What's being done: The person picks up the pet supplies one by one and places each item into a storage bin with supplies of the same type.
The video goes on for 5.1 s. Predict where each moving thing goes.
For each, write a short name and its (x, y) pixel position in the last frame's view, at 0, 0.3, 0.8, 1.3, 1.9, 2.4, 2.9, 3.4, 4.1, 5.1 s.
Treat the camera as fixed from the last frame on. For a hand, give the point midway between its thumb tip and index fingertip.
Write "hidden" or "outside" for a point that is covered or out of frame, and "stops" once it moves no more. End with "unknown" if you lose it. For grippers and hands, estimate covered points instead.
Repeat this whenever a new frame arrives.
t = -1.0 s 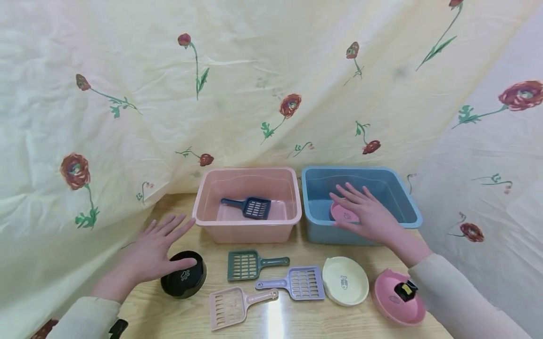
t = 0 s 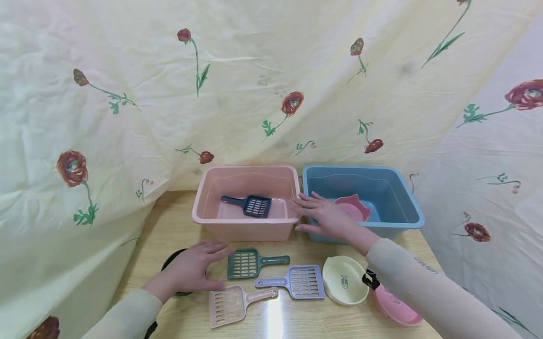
green litter scoop: (253, 263) (253, 263) (253, 263) (253, 263) (253, 263) (253, 263) (251, 265) (264, 264) (261, 264) (255, 240)
left hand: (239, 268) (250, 269) (258, 267) (261, 267) (273, 267) (275, 269) (269, 270) (282, 271) (280, 270) (278, 226)

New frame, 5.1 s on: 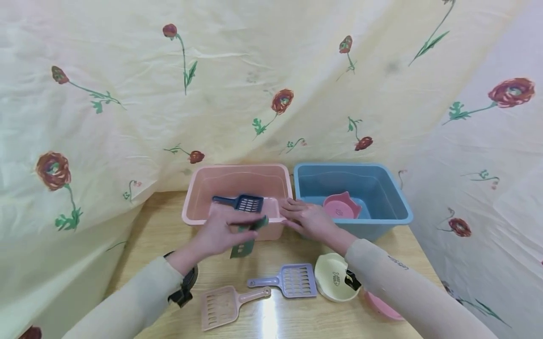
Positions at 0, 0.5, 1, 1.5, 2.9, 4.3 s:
green litter scoop: (245, 240) (231, 173) (221, 189) (234, 215) stops
left hand: (269, 226) (242, 151) (234, 170) (234, 178) (265, 263) (279, 273)

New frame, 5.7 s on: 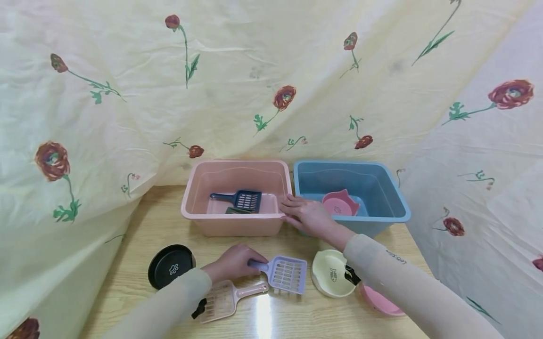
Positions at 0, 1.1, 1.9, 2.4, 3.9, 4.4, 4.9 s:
lavender litter scoop: (278, 272) (243, 173) (244, 165) (260, 206) stops
left hand: (273, 268) (244, 190) (247, 177) (241, 180) (233, 238) (238, 258) (244, 268)

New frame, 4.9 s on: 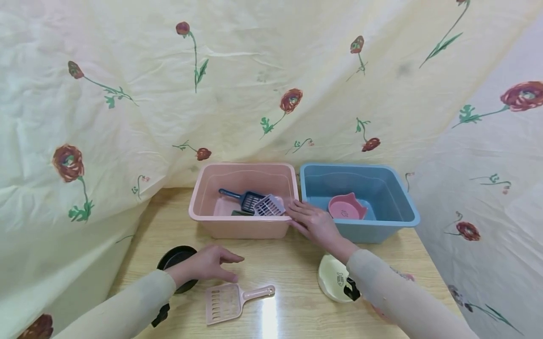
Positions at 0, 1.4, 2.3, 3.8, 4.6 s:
pink litter scoop: (234, 300) (234, 300) (252, 293) (258, 272) (252, 208)
left hand: (250, 270) (271, 293) (270, 296) (277, 272) (274, 188)

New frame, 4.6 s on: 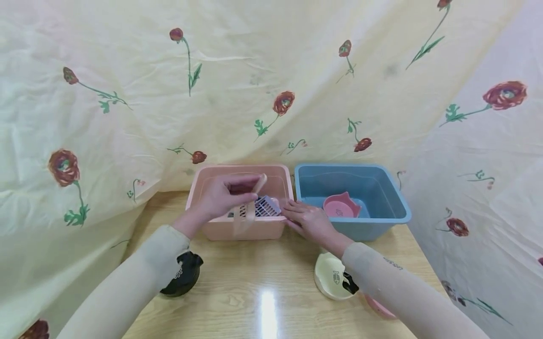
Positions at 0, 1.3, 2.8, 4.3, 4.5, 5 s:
left hand: (268, 187) (239, 160) (208, 191) (188, 242) (187, 241) (188, 247)
right hand: (290, 217) (291, 217) (291, 217) (403, 216) (406, 216) (408, 214)

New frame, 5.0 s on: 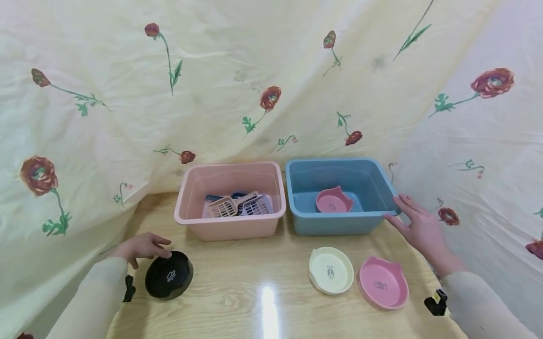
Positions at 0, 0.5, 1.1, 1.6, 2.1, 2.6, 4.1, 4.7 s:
black pet bowl: (170, 275) (169, 276) (168, 276) (169, 276) (169, 275) (170, 278) (168, 274) (153, 263)
left hand: (180, 249) (179, 256) (178, 257) (179, 257) (178, 258) (176, 260) (169, 259) (161, 239)
right hand: (399, 207) (397, 210) (393, 207) (390, 212) stops

